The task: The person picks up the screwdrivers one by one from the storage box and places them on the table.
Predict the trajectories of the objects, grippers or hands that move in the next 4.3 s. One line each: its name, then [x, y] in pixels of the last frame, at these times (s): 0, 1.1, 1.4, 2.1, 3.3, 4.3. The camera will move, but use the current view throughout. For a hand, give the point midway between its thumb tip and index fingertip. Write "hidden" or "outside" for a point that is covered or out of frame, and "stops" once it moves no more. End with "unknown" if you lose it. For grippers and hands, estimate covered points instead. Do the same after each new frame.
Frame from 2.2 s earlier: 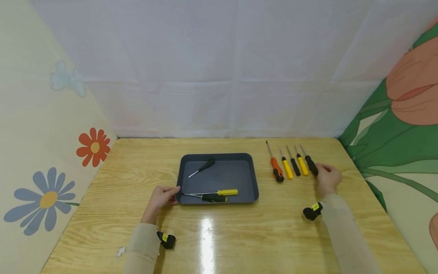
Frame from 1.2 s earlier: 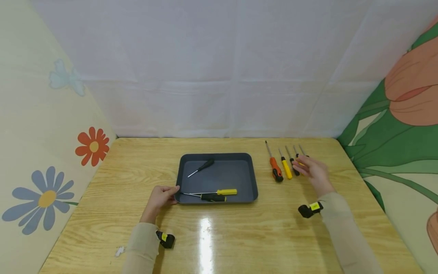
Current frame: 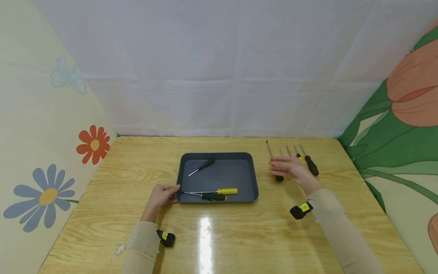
yellow-handled screwdriver with long shaft: [219, 192] [219, 192] [219, 192] [219, 192] [214, 191] [209, 190]
right hand: [276, 161] [252, 174] [248, 177] [241, 185] [234, 187] [228, 185]

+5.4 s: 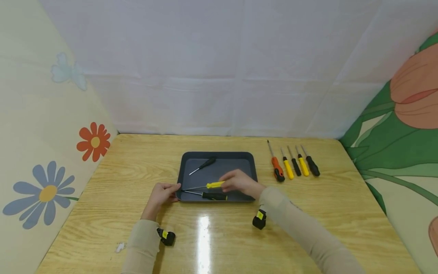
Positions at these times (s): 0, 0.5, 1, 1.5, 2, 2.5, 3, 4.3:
yellow-handled screwdriver with long shaft: [208, 186] [208, 185] [209, 185] [214, 184] [219, 180] [225, 177] [230, 175] [253, 165]
right hand: [222, 185] [219, 185] [220, 184] [225, 182] [232, 178] [238, 175] [244, 173] [270, 165]

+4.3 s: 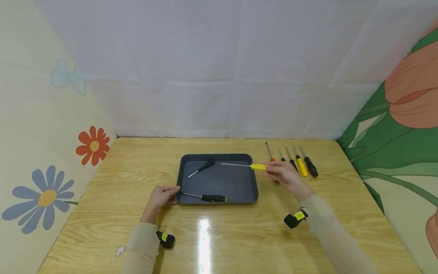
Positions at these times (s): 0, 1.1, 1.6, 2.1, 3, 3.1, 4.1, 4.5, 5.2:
yellow-handled screwdriver with long shaft: [252, 166] [270, 162] [278, 161] [284, 160] [292, 159] [293, 159] [304, 160] [310, 160] [318, 161]
right hand: [268, 166] [288, 163] [295, 163] [301, 162] [310, 163] [312, 163] [323, 164] [329, 165] [336, 167]

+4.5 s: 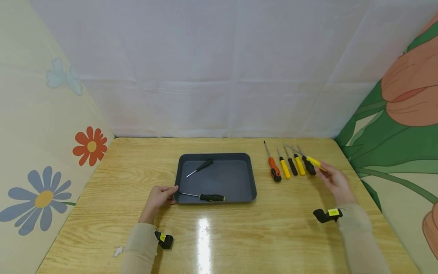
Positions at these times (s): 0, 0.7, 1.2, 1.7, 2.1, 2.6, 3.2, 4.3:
yellow-handled screwdriver with long shaft: [308, 158] [316, 159] [321, 161] [324, 163] [321, 163] [319, 162] stops
right hand: [327, 164] [334, 166] [338, 168] [339, 170] [334, 168] [329, 168] [328, 173] [330, 173]

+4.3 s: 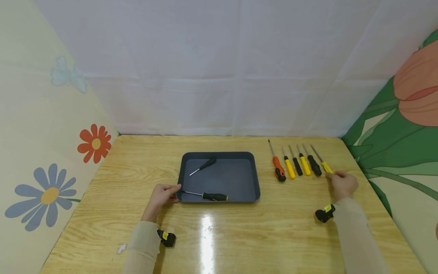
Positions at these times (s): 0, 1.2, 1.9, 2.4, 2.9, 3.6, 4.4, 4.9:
right hand: [337, 174] [326, 166] [297, 164] [279, 167] [265, 168] [251, 171] [241, 175] [236, 178]

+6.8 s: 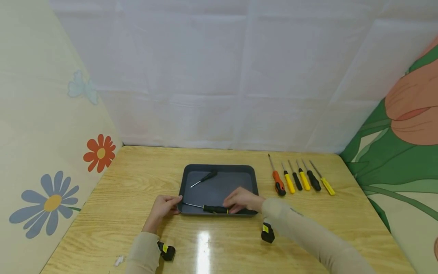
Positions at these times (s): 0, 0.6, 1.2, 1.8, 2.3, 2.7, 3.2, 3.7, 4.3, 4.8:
black screwdriver with yellow markings: [205, 208] [205, 207] [206, 201] [206, 197] [206, 197] [207, 193] [211, 189] [217, 187] [226, 184] [234, 181]
right hand: [225, 207] [225, 210] [224, 206] [225, 201] [224, 198] [225, 196] [231, 193] [238, 191] [247, 190] [256, 188]

